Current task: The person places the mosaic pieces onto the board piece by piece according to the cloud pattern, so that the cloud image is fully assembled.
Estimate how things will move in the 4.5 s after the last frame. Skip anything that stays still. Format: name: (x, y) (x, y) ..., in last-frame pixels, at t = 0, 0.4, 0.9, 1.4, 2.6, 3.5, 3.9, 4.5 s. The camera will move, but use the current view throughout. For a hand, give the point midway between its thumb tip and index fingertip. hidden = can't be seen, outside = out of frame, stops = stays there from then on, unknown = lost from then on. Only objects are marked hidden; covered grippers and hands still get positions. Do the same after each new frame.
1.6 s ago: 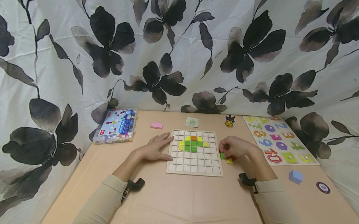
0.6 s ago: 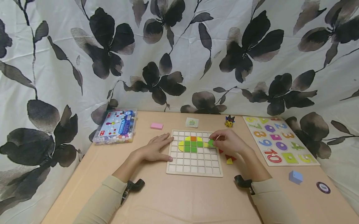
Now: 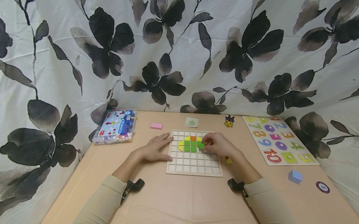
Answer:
yellow quarter-circle tile: (229, 161) (229, 161) (229, 161) (229, 161) (229, 161) (227, 160) (226, 160) (222, 152)
right hand: (202, 147) (200, 151) (200, 152) (208, 147) (228, 162) (227, 160) (226, 160) (220, 152)

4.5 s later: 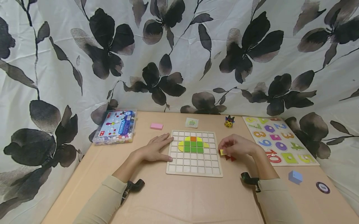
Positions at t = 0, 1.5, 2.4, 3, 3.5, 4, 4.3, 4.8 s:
yellow quarter-circle tile: (222, 152) (206, 149) stops
right hand: (220, 153) (205, 150) (206, 148) (216, 139) (220, 147) (219, 152) stops

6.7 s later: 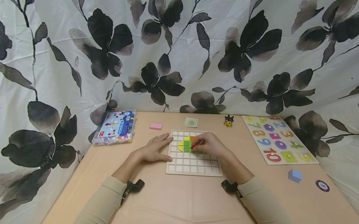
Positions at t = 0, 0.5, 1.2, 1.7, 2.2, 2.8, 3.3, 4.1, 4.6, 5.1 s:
red triangle tile: (193, 147) (187, 155) stops
right hand: (191, 149) (185, 155) (184, 158) (184, 158) (188, 150) (207, 141) (220, 143) (226, 157) (225, 156) (223, 151)

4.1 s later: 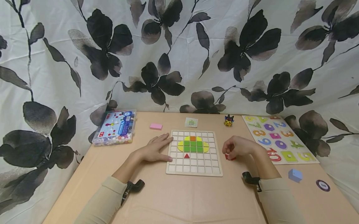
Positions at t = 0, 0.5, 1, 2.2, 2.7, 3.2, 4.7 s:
red triangle tile: (227, 156) (226, 154) (223, 151) (209, 143) (199, 149) (194, 153) (194, 156)
right hand: (226, 157) (225, 156) (223, 151) (208, 145) (198, 151) (193, 153) (193, 154)

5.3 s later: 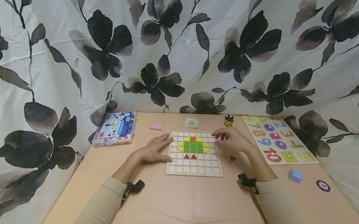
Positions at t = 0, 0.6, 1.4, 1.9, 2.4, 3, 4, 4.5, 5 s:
red triangle tile: (233, 158) (233, 158) (227, 153) (224, 150) (217, 144) (207, 145) (200, 156) stops
right hand: (213, 140) (229, 152) (227, 155) (223, 150) (217, 145) (206, 147) (199, 158) stops

